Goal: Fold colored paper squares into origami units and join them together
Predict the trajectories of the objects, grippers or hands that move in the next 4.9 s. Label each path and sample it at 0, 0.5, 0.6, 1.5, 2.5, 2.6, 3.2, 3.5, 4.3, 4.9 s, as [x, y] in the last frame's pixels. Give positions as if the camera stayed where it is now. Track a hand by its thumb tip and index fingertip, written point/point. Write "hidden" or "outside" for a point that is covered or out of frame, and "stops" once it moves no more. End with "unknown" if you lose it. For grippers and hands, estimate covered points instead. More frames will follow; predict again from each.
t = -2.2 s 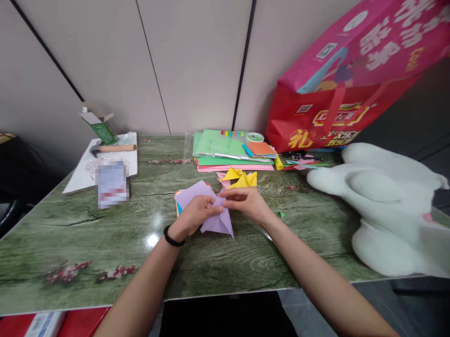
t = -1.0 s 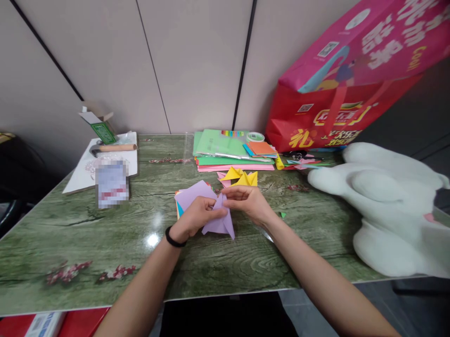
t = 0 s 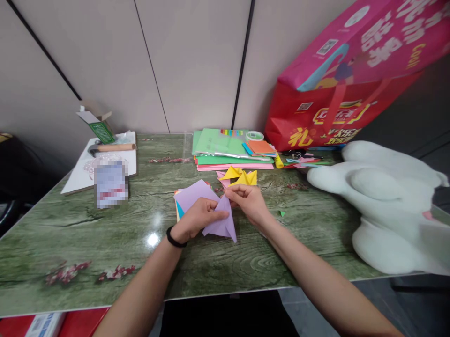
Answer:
folded purple origami paper: [223, 221] [223, 220] [223, 219] [221, 211] [218, 208] [218, 208] [216, 205] [204, 198] [223, 214] [224, 218]
left hand: [233, 215]/[225, 220] [232, 215]/[221, 220] [232, 214]/[222, 219] [229, 205]/[217, 211] [227, 202]/[219, 202] [227, 201]/[220, 203] [221, 196]/[214, 200] [206, 185]/[201, 184] [231, 208]/[222, 210] [233, 212]/[222, 214]
right hand: [224, 193]/[225, 192] [222, 196]/[223, 192] [222, 196]/[222, 188] [220, 197]/[221, 199] [221, 198]/[224, 196] [221, 198]/[223, 198] [222, 199]/[224, 201] [222, 197]/[226, 200] [221, 198]/[224, 200] [223, 196]/[225, 195]

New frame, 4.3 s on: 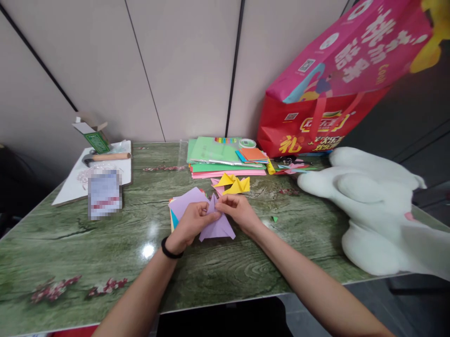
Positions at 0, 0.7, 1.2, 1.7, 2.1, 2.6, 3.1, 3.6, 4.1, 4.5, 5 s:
folded purple origami paper: [217, 222] [218, 226] [220, 230] [219, 231] [219, 232] [219, 232] [219, 228] [211, 209] stops
left hand: [225, 215]/[216, 217] [227, 219]/[216, 221] [228, 222]/[216, 223] [229, 222]/[222, 224] [229, 224]/[215, 225] [229, 223]/[225, 223] [224, 212]/[216, 224] [216, 203]/[209, 211] [213, 201]/[208, 209] [213, 200]/[209, 210] [213, 202]/[201, 216]
right hand: [214, 206]/[218, 208] [216, 204]/[219, 202] [217, 201]/[223, 205] [213, 211]/[220, 211] [217, 199]/[223, 208] [211, 208]/[224, 215] [214, 202]/[226, 211] [220, 197]/[218, 199] [216, 206]/[213, 202] [214, 204]/[216, 202] [215, 203]/[218, 207]

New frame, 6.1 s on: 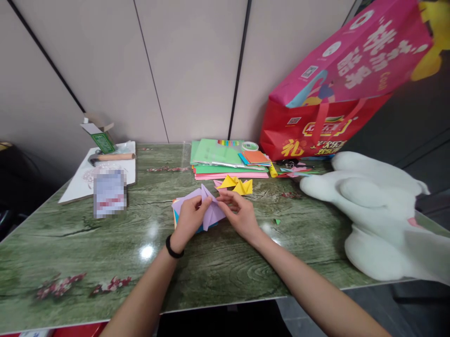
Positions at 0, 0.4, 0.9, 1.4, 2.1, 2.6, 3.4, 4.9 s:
left hand: [214, 198]/[207, 211] [215, 202]/[213, 200] [216, 206]/[213, 202] [225, 211]/[222, 206] [221, 208]/[217, 190] [223, 207]/[217, 203] [218, 201]/[221, 201] [217, 206]/[220, 193]
right hand: [220, 204]/[219, 194] [224, 202]/[220, 200] [224, 211]/[212, 206] [220, 207]/[218, 200] [228, 204]/[226, 199] [228, 206]/[223, 203] [227, 201]/[219, 191] [223, 202]/[222, 194]

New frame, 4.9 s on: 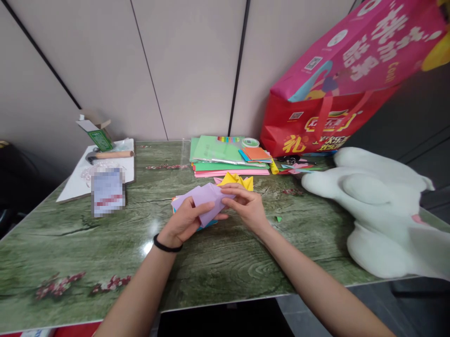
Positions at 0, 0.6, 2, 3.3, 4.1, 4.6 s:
folded purple origami paper: [210, 202] [211, 202] [217, 221] [213, 203] [217, 200] [220, 200]
left hand: [217, 205]/[219, 191] [210, 191]/[219, 192] [220, 205]/[215, 193] [212, 197]/[210, 195] [211, 197]/[209, 191] [210, 198]/[213, 189]

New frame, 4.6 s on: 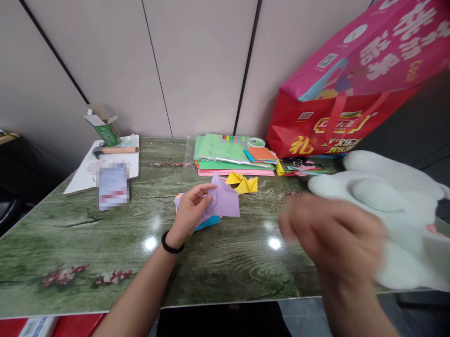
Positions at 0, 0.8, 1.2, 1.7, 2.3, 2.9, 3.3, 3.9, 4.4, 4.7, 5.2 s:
folded purple origami paper: [223, 199] [223, 215] [221, 216] [224, 215] [223, 217] [226, 227] [226, 230] [223, 221] [222, 217] [222, 216] [222, 209]
left hand: [213, 198]/[216, 188] [227, 205]/[228, 206] [225, 201]/[226, 202] [227, 209]/[225, 201] [228, 209]/[225, 204] [234, 216]/[224, 208] [234, 217]/[225, 215] [229, 211]/[223, 206] [227, 212]/[222, 204] [228, 214]/[223, 206] [222, 216]/[227, 209]
right hand: [286, 201]/[268, 197] [235, 208]/[223, 204] [235, 209]/[225, 206] [229, 211]/[226, 207] [226, 215]/[227, 212] [231, 206]/[234, 204] [231, 206]/[229, 204] [228, 210]/[229, 208] [230, 215]/[228, 213] [230, 216]/[228, 214] [230, 216]/[231, 210]

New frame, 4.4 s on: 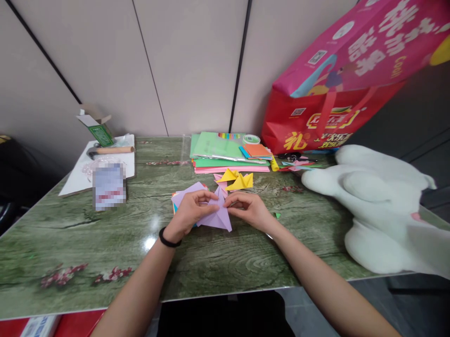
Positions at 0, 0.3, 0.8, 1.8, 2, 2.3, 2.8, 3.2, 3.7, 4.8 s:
folded purple origami paper: [218, 213] [218, 212] [219, 205] [224, 200] [224, 198] [224, 194] stops
left hand: [223, 208]/[218, 200] [224, 209]/[220, 202] [218, 212]/[223, 205] [227, 210]/[224, 196] [228, 215]/[225, 192] [226, 206]/[223, 191] [225, 203]/[223, 192] [225, 205]/[223, 198] [223, 202]/[219, 199] [229, 206]/[222, 199]
right hand: [226, 211]/[224, 209] [226, 211]/[224, 210] [226, 211]/[227, 206] [225, 208]/[225, 203] [227, 201]/[229, 198] [229, 199]/[231, 197] [228, 202]/[230, 198] [225, 206]/[228, 199] [226, 206]/[228, 199] [227, 202]/[237, 199]

